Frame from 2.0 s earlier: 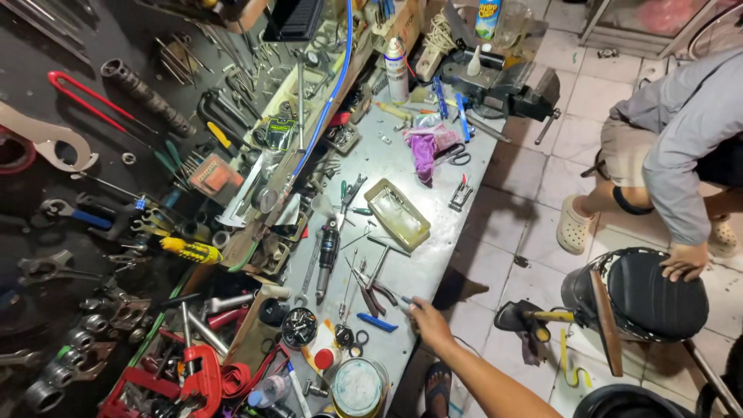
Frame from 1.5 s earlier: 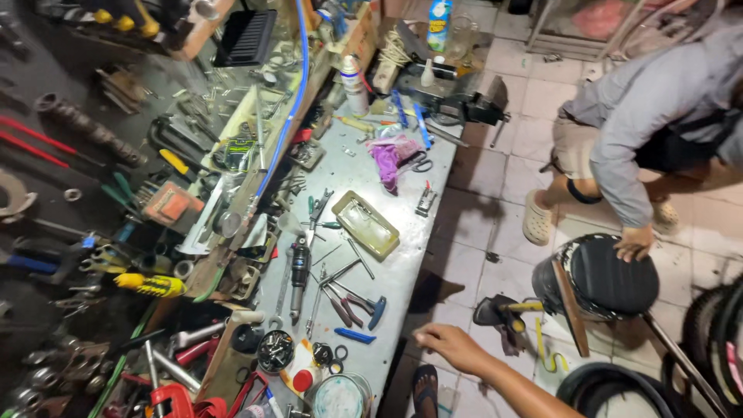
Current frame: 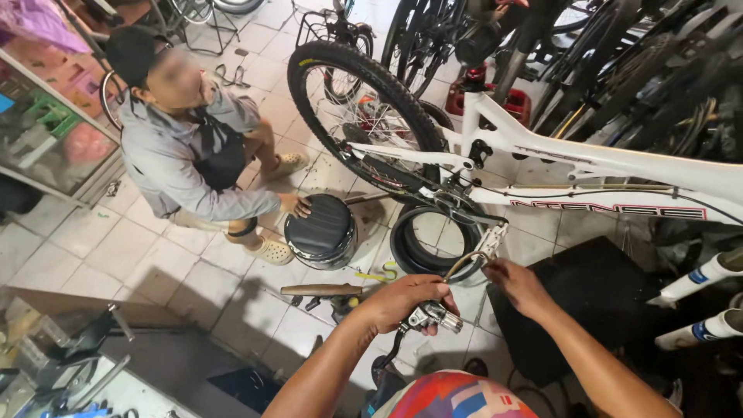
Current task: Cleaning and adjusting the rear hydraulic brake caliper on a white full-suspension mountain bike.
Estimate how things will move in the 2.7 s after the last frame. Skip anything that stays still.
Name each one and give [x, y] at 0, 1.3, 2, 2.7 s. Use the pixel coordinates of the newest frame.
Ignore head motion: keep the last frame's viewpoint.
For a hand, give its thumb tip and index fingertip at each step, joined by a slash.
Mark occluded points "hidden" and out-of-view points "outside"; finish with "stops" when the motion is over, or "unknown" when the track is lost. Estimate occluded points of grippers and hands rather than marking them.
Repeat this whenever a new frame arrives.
silver hydraulic brake lever: [432, 316] [500, 313] [493, 312] [649, 252]
left hand: [449, 289]/[454, 301] [498, 313]/[499, 301] [480, 316]/[482, 286] [479, 265]/[476, 259]
right hand: [483, 272]/[487, 273] [494, 327]/[485, 316] [471, 320]/[463, 313] [629, 247]/[611, 246]

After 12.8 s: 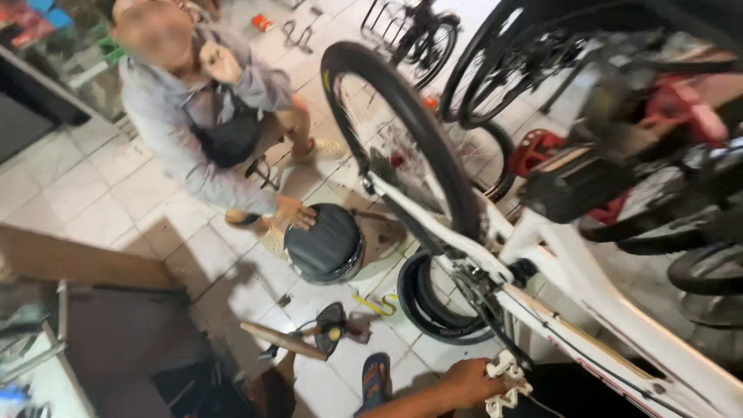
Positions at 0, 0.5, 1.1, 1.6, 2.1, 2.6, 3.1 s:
white bike pedal with crank: [507, 383] hidden hidden hidden outside stops
left hand: [515, 382]/[495, 388] outside outside outside outside outside outside

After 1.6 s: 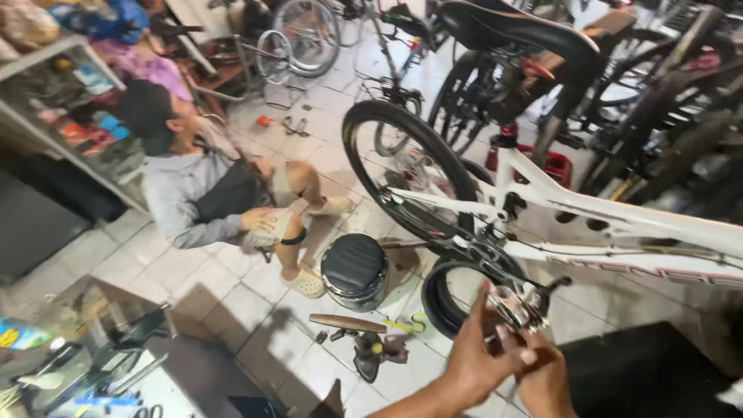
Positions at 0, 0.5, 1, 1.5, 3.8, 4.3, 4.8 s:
silver hydraulic brake lever: [520, 309] [443, 378] [353, 390] outside hidden outside [322, 334]
long blue T-handle hex key: hidden hidden hidden hidden outside [216, 338] [392, 395]
left hand: [533, 356]/[483, 281] [465, 387]/[448, 365] [354, 404]/[330, 383] outside unknown
right hand: [503, 339]/[509, 335] [462, 353]/[473, 375] [381, 358]/[391, 375] [303, 394]/[301, 412] outside [207, 306]/[206, 319] [411, 384]/[408, 405]

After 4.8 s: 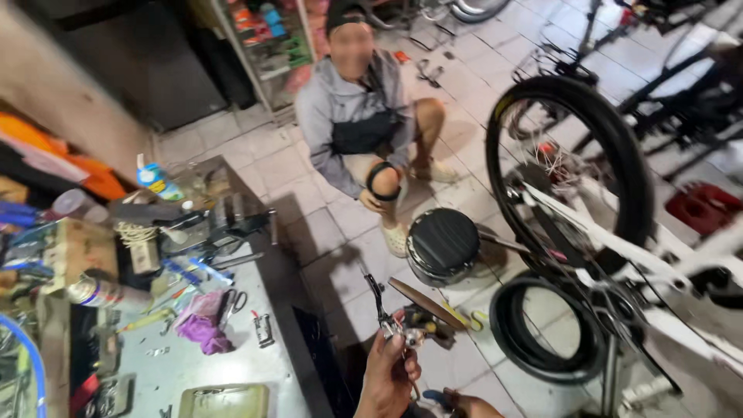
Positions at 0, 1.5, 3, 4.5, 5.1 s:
silver hydraulic brake lever: [394, 329] [579, 400] [633, 411] [599, 417] outside
long blue T-handle hex key: [435, 399] outside outside outside outside
left hand: [400, 337]/[401, 314] [586, 405]/[589, 395] [634, 407]/[633, 401] outside/[603, 397] [600, 414]/[611, 412]
right hand: [458, 397]/[449, 414] outside outside outside outside

